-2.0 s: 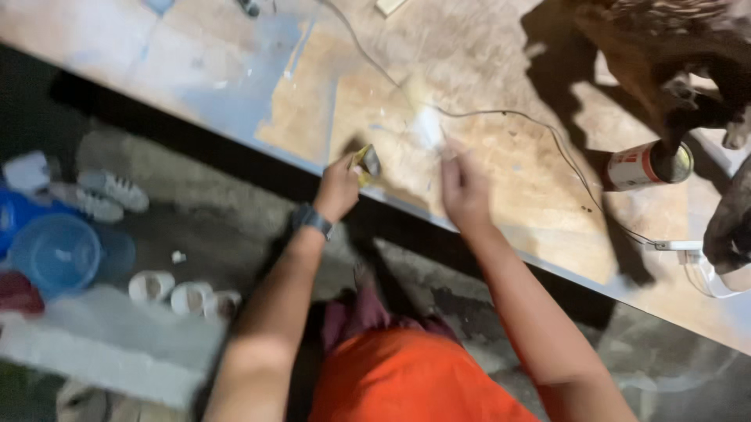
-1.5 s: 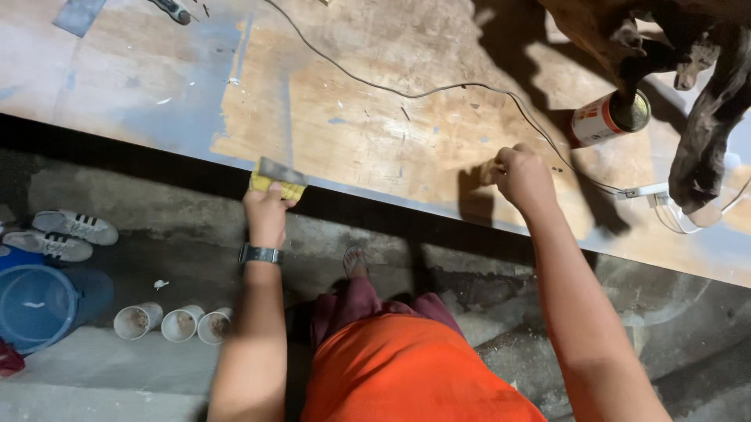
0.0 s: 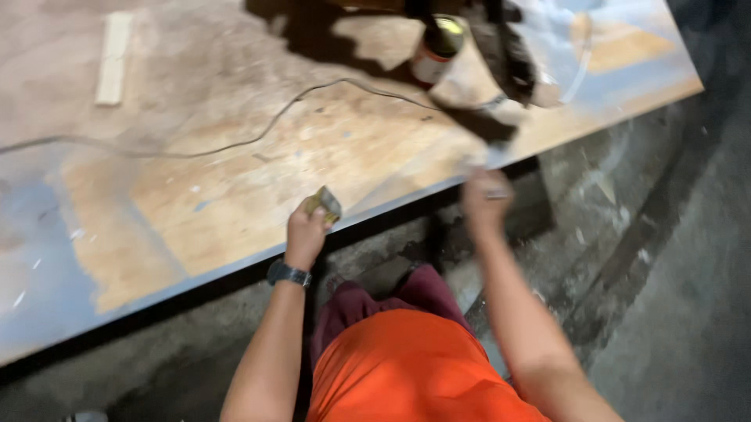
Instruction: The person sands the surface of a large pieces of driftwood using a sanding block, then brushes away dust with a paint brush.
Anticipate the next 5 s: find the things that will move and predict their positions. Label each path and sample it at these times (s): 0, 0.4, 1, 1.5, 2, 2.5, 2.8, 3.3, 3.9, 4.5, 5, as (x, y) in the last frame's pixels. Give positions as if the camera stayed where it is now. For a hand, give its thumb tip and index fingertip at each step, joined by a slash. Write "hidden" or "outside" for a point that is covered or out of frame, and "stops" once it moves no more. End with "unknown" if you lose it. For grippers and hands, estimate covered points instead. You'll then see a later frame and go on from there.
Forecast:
folded gray and yellow sandpaper: (325, 206) (368, 194) (371, 188) (359, 184) (371, 196) (375, 198) (376, 197) (378, 193) (384, 190) (396, 181) (391, 175)
white-handled paint brush: (483, 176) (469, 160) (537, 151) (514, 121) (490, 175) (467, 181) (473, 150) (500, 147) (481, 147) (490, 137) (522, 164)
left hand: (325, 210)/(317, 197) (365, 199)/(367, 196) (370, 192)/(372, 197) (357, 196)/(361, 189) (367, 203)/(375, 193) (369, 207)/(376, 197) (371, 206)/(377, 197) (375, 202)/(378, 192) (382, 199)/(385, 190) (395, 190)/(397, 180) (390, 185)/(388, 175)
right hand: (475, 178)/(471, 185) (467, 163)/(478, 156) (553, 164)/(561, 151) (504, 134)/(508, 124) (486, 186)/(481, 179) (463, 200)/(457, 191) (465, 170)/(465, 158) (507, 153)/(501, 142) (486, 159)/(478, 139) (494, 150)/(492, 122) (524, 168)/(525, 149)

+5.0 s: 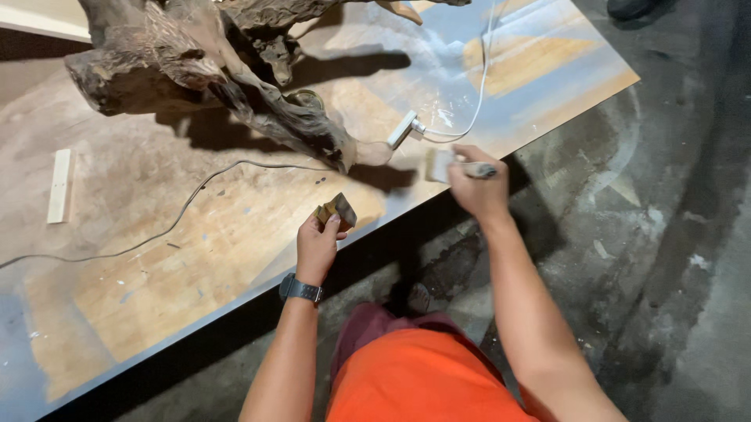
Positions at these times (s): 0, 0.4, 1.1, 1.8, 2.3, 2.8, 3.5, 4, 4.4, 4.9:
folded gray and yellow sandpaper: (338, 213) (350, 218) (382, 218) (395, 199) (382, 206) (397, 213) (388, 215) (383, 217) (387, 217) (388, 212)
white-handled paint brush: (452, 168) (409, 182) (418, 179) stops
left hand: (337, 223)/(337, 214) (347, 222)/(346, 218) (381, 225)/(381, 223) (380, 226)/(382, 208) (364, 202)/(365, 201) (376, 202)/(380, 199) (379, 201)/(385, 200) (378, 210)/(377, 204) (381, 211)/(384, 206) (373, 207)/(381, 200)
right hand: (454, 170)/(449, 152) (411, 179)/(411, 181) (395, 205)/(390, 198) (402, 188)/(389, 190) (389, 193)/(377, 191) (399, 207)/(396, 202) (381, 206)/(384, 200) (378, 207)/(381, 192) (379, 210)/(380, 205) (380, 209)/(382, 203)

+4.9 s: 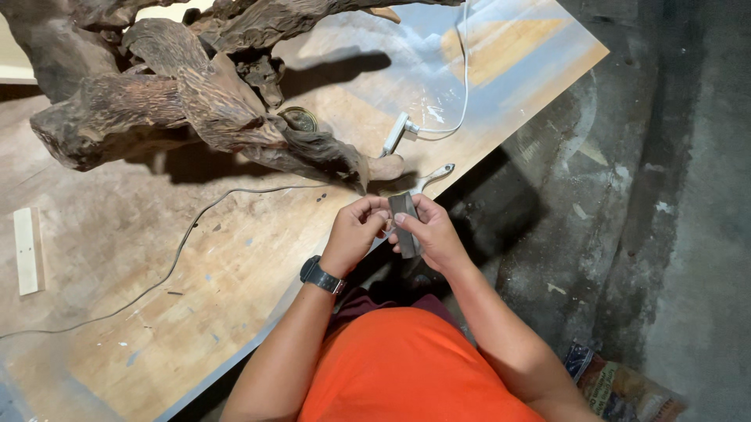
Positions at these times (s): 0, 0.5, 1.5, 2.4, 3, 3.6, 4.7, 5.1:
folded gray and yellow sandpaper: (405, 224) (400, 216) (408, 196) (379, 184) (376, 186) (376, 189) (375, 192) (372, 185)
left hand: (388, 221)/(394, 212) (389, 217)/(392, 213) (381, 207)/(384, 206) (342, 172)/(342, 172) (336, 174)/(336, 175) stops
right hand: (397, 222)/(398, 216) (385, 242)/(391, 218) (402, 207)/(398, 193) (373, 197)/(366, 180) (375, 195)/(368, 178) (373, 193)/(364, 179) (376, 199)/(366, 182) (371, 195)/(364, 176)

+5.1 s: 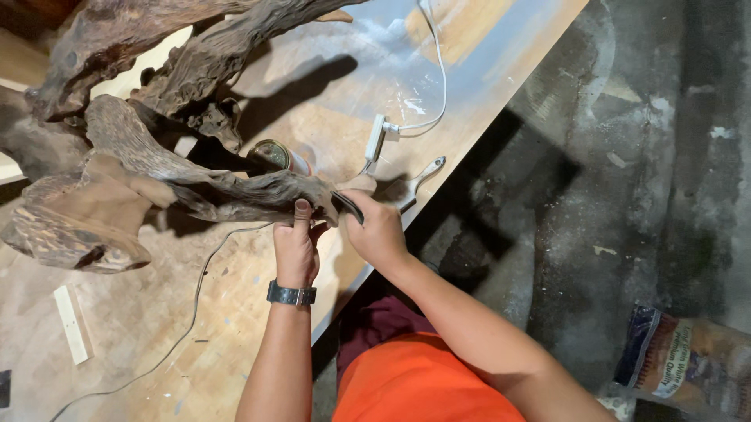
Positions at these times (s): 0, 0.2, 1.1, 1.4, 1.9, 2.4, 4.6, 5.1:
left hand: (306, 202)/(310, 201) (306, 201)/(310, 200) (297, 203)/(299, 198) (303, 200)/(306, 195) (306, 199)/(294, 175) (301, 201)/(299, 190) outside unknown

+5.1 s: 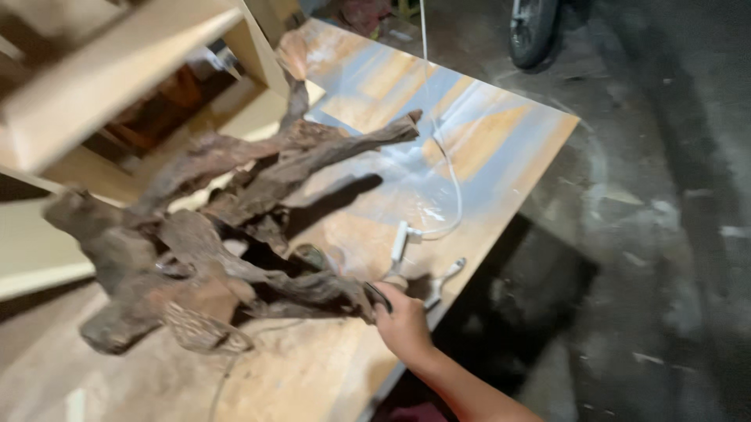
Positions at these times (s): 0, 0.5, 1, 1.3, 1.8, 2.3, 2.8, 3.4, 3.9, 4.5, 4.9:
folded gray and yellow sandpaper: (378, 297) (386, 300) (384, 307) (382, 308) (377, 301) (379, 308) (382, 309) (380, 309) (375, 301) (375, 303) (376, 313)
right hand: (382, 310)/(372, 290) (389, 318)/(376, 296) (383, 318)/(378, 302) (385, 317)/(373, 302) (379, 312)/(371, 296) (380, 316)/(370, 300) (384, 320)/(375, 304) (383, 319)/(374, 304) (381, 314)/(370, 299) (378, 313)/(370, 296) (381, 324)/(374, 303)

